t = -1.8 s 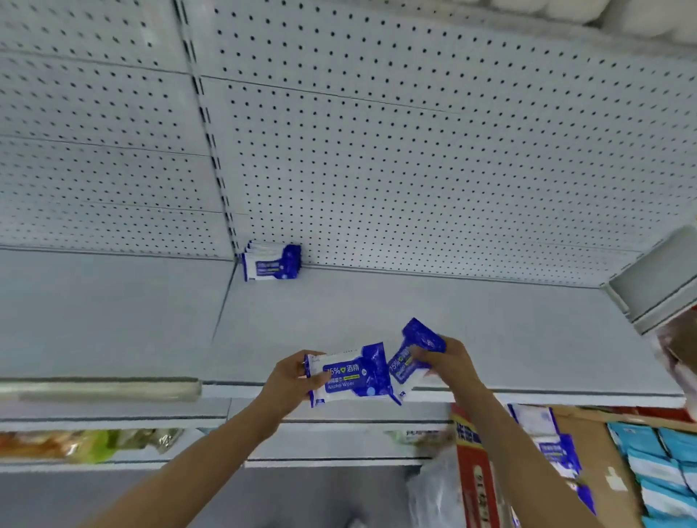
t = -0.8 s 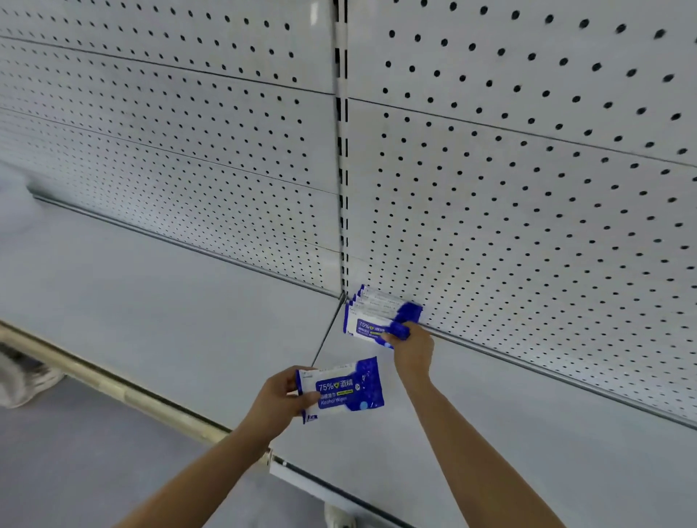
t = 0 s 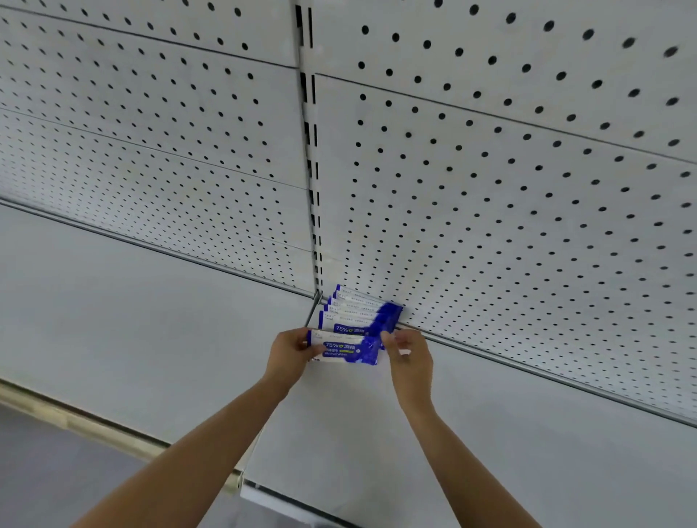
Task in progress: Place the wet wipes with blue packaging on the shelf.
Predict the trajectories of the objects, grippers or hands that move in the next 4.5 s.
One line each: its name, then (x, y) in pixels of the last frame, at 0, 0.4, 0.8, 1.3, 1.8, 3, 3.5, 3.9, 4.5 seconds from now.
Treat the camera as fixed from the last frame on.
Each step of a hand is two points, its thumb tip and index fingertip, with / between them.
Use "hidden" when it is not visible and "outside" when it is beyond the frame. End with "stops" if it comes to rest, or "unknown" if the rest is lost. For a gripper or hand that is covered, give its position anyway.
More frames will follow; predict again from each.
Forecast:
blue and white wet wipes pack: (344, 347) (349, 338) (355, 337) (355, 341) (352, 354) stops
left hand: (325, 349)/(325, 338) (335, 332)/(318, 315) (341, 332)/(329, 305) (346, 340)/(337, 296) outside/(455, 512) outside outside outside outside
right hand: (385, 335)/(395, 337) (371, 351)/(380, 348) (371, 345)/(385, 331) (400, 347)/(408, 327) outside outside outside outside outside

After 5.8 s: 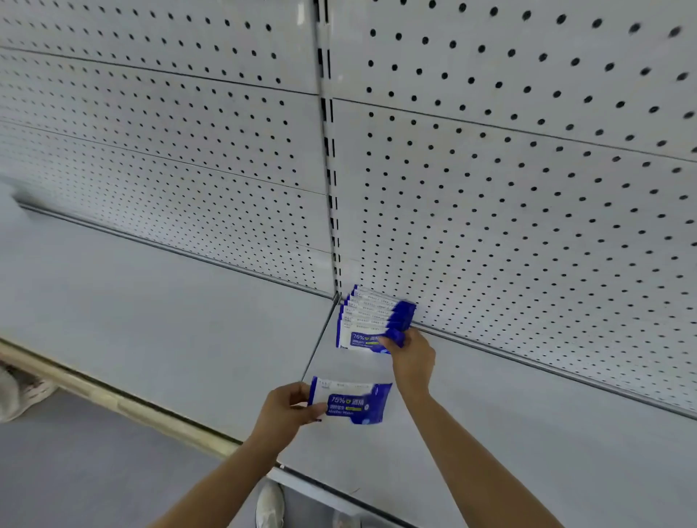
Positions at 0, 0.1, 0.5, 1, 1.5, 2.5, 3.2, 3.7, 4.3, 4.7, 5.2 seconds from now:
blue and white wet wipes pack: (351, 401) (351, 389) (368, 365) (365, 341) (364, 348) stops
blue and white wet wipes pack: outside outside outside outside outside outside outside outside outside outside (425, 430)
blue and white wet wipes pack: outside outside outside outside outside outside outside outside outside outside (382, 469)
left hand: (324, 406)/(320, 402) (327, 396)/(324, 390) (346, 364)/(344, 357) (341, 337)/(336, 335) (345, 333)/(334, 314) outside outside outside outside outside (360, 473)/(357, 456)
right hand: (381, 338)/(394, 342) (383, 338)/(399, 337) (382, 371)/(389, 364) (386, 343)/(390, 341) (413, 344)/(417, 335) outside outside outside outside outside (439, 445)/(446, 439)

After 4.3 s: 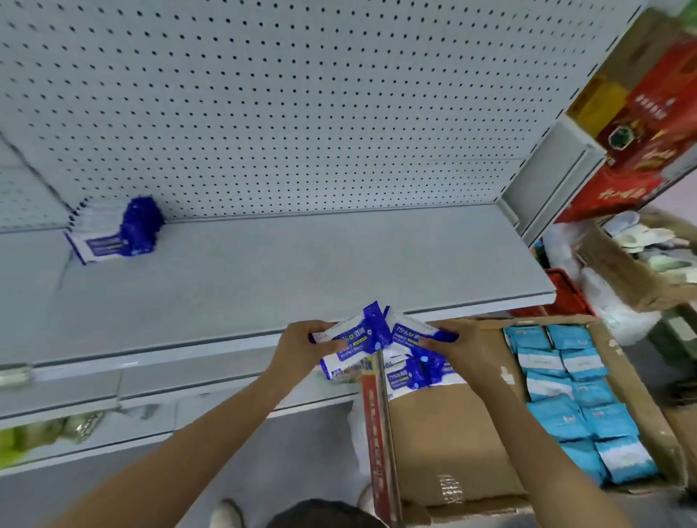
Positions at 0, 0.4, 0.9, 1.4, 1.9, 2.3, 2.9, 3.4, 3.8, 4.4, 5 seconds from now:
blue and white wet wipes pack: (419, 332) (253, 295) (146, 258) (90, 240) (93, 242) hidden hidden hidden hidden hidden hidden
blue and white wet wipes pack: (353, 339) (176, 317) (106, 288) (78, 289) (94, 260) (111, 258) stops
left hand: (344, 344)/(340, 337) (151, 325)/(146, 307) (76, 294)/(76, 288) (40, 300)/(43, 285) (56, 264)/(60, 251) (74, 258)/(62, 243) (64, 239)/(51, 219) (94, 200)/(97, 174) (228, 262)/(236, 240) (433, 371)/(424, 360) (402, 367)/(409, 361)
right hand: (423, 341)/(422, 332) (266, 303)/(273, 293) (159, 262)/(163, 255) (103, 240)/(109, 236) (123, 226)/(122, 237) (121, 251)/(122, 237) (127, 238)/(139, 226) (121, 203)/(142, 185) (258, 268)/(278, 248) (458, 380)/(461, 365) (446, 384)/(453, 366)

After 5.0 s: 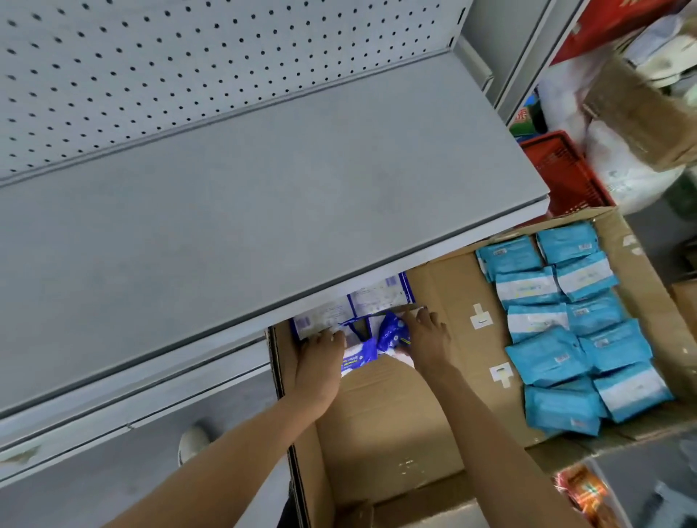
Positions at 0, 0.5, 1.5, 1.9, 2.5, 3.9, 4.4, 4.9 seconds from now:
blue and white wet wipes pack: (393, 334) (405, 329) outside outside outside hidden hidden hidden
blue and white wet wipes pack: (355, 351) (334, 366) outside outside outside outside stops
left hand: (326, 355)/(338, 341) (314, 352)/(314, 344) outside outside outside outside (275, 363)/(279, 323) (339, 386)/(343, 336)
right hand: (397, 354)/(406, 326) (402, 319)/(407, 327) outside outside outside outside (336, 340)/(344, 309) (394, 355)/(404, 317)

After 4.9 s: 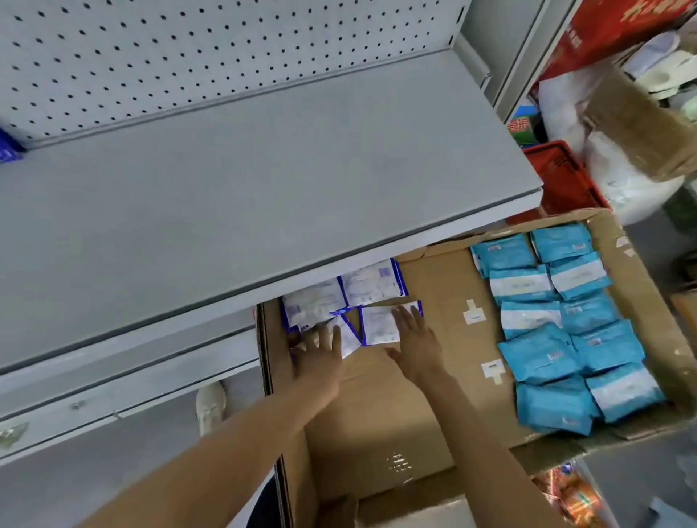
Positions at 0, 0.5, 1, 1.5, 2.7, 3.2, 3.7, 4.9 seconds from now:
blue and white wet wipes pack: (337, 336) (358, 332) (323, 303) (88, 221) outside outside outside outside
blue and white wet wipes pack: (389, 323) (399, 329) (393, 305) (167, 197) outside outside outside outside
left hand: (327, 373)/(333, 324) (351, 342)/(351, 332) (292, 319)/(299, 306) outside outside outside outside outside
right hand: (384, 345)/(396, 307) (390, 365)/(414, 349) (369, 329)/(381, 304) (131, 193)/(142, 190) outside outside outside outside

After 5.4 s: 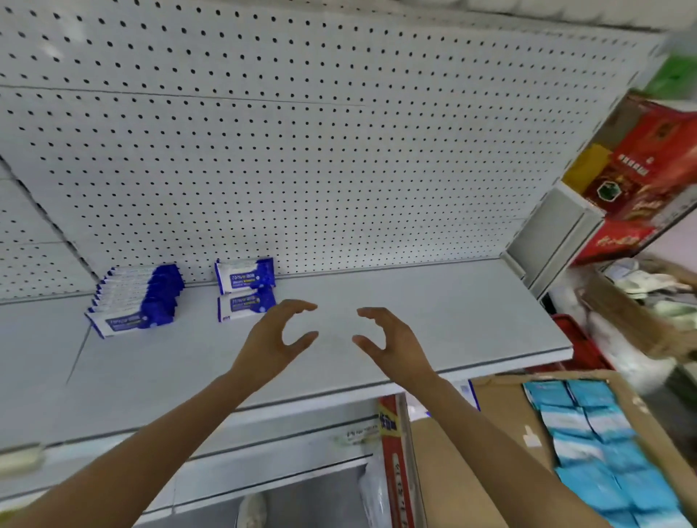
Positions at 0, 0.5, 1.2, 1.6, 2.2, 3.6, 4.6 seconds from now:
blue and white wet wipes pack: hidden (418, 401) (418, 401) (418, 401) (425, 403) (353, 404) (221, 333)
blue and white wet wipes pack: hidden (452, 396) (452, 396) (452, 396) (449, 401) (435, 382) (254, 297)
left hand: (316, 335)/(314, 309) (422, 410)/(420, 383) (458, 420)/(452, 395) (420, 420)/(417, 392) (427, 417)/(419, 403) (339, 421)/(329, 401) (198, 339)/(198, 329)
right hand: (355, 335)/(359, 312) (460, 420)/(462, 390) (490, 416)/(485, 396) (468, 413)/(461, 385) (472, 408)/(461, 396) (435, 389)/(442, 387) (255, 305)/(260, 297)

